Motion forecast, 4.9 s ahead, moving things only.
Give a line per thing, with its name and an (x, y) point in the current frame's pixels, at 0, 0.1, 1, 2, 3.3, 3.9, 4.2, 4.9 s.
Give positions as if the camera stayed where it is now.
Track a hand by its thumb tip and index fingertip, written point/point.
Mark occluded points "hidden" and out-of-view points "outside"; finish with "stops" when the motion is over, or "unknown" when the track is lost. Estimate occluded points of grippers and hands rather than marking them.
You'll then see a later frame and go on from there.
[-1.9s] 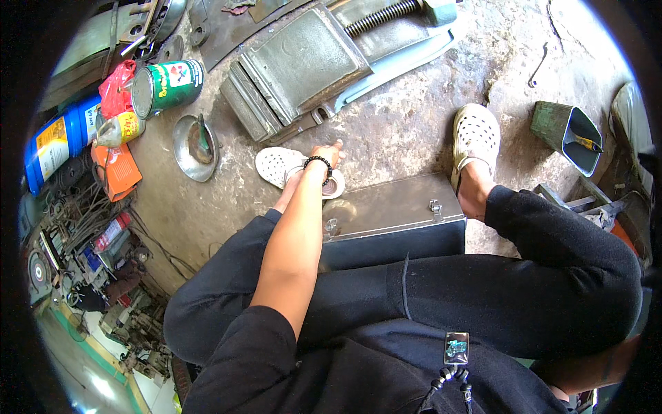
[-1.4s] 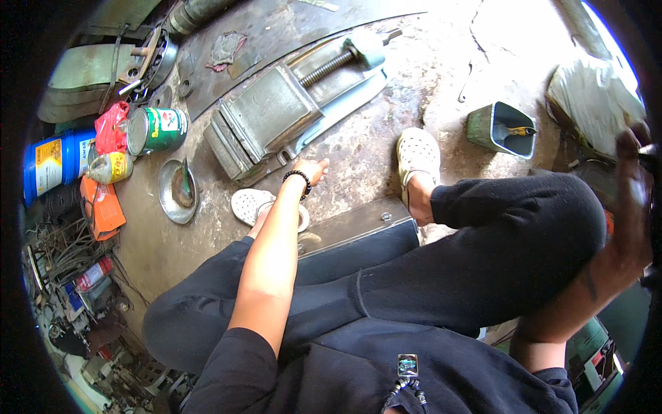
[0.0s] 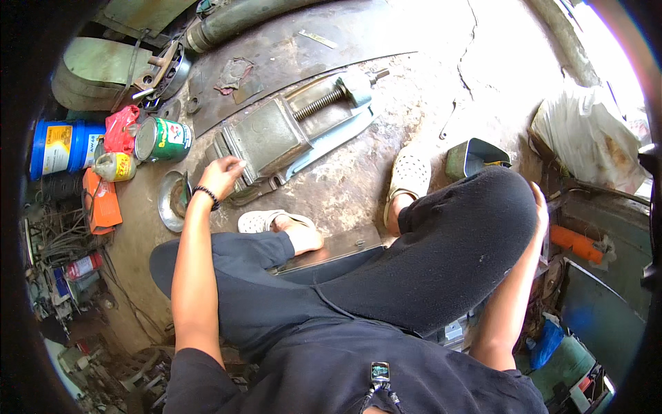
paintbrush with yellow and black handle: (492, 164) (492, 164) (487, 163) (508, 177) (520, 180) (515, 179) (506, 195) (518, 194)
square green paint container: (475, 158) (475, 158) (475, 158) (482, 169) (480, 159) stops
left hand: (243, 164)/(239, 165) (233, 172)/(231, 172) (193, 206)/(193, 203) (453, 189)/(464, 142) (450, 169)/(476, 134) (451, 165)/(475, 129) stops
right hand: (535, 189)/(529, 184) (505, 173)/(513, 171) (476, 163)/(484, 162) (513, 190)/(520, 193) (529, 201)/(530, 194) (523, 208)/(524, 191) (520, 227)/(509, 212) (527, 224)/(529, 208)

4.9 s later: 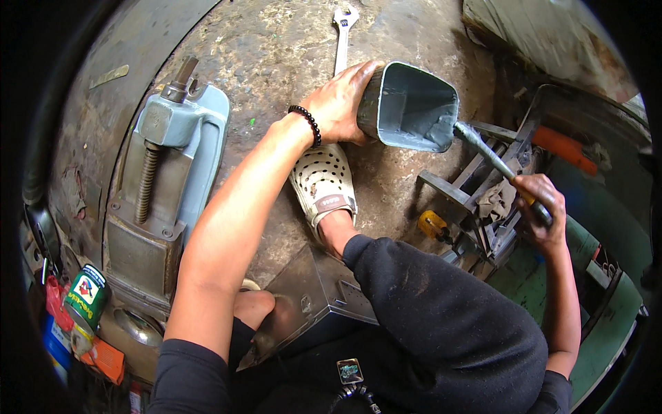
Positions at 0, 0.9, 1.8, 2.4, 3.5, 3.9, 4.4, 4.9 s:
paintbrush with yellow and black handle: (499, 166) (507, 134) (528, 85) hidden (211, 281) (234, 270) (228, 286) (228, 281)
left hand: (367, 136)/(379, 63) (374, 144)/(381, 68) (352, 189)/(331, 142) outside outside outside outside outside
right hand: (517, 202)/(518, 180) (539, 136)/(527, 135) (559, 126)/(549, 123) unknown

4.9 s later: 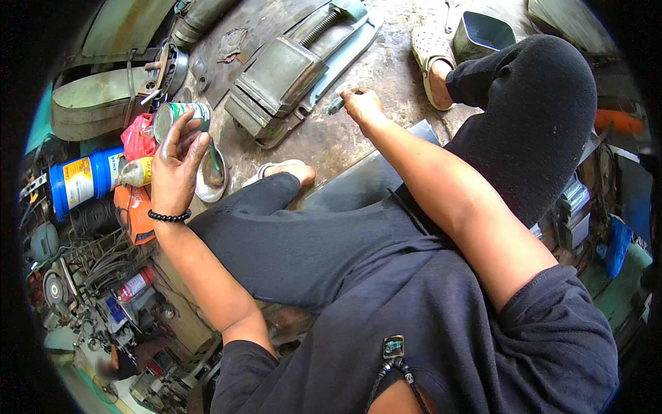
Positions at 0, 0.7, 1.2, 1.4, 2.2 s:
left hand: (205, 137)/(192, 112) (212, 145)/(201, 123) stops

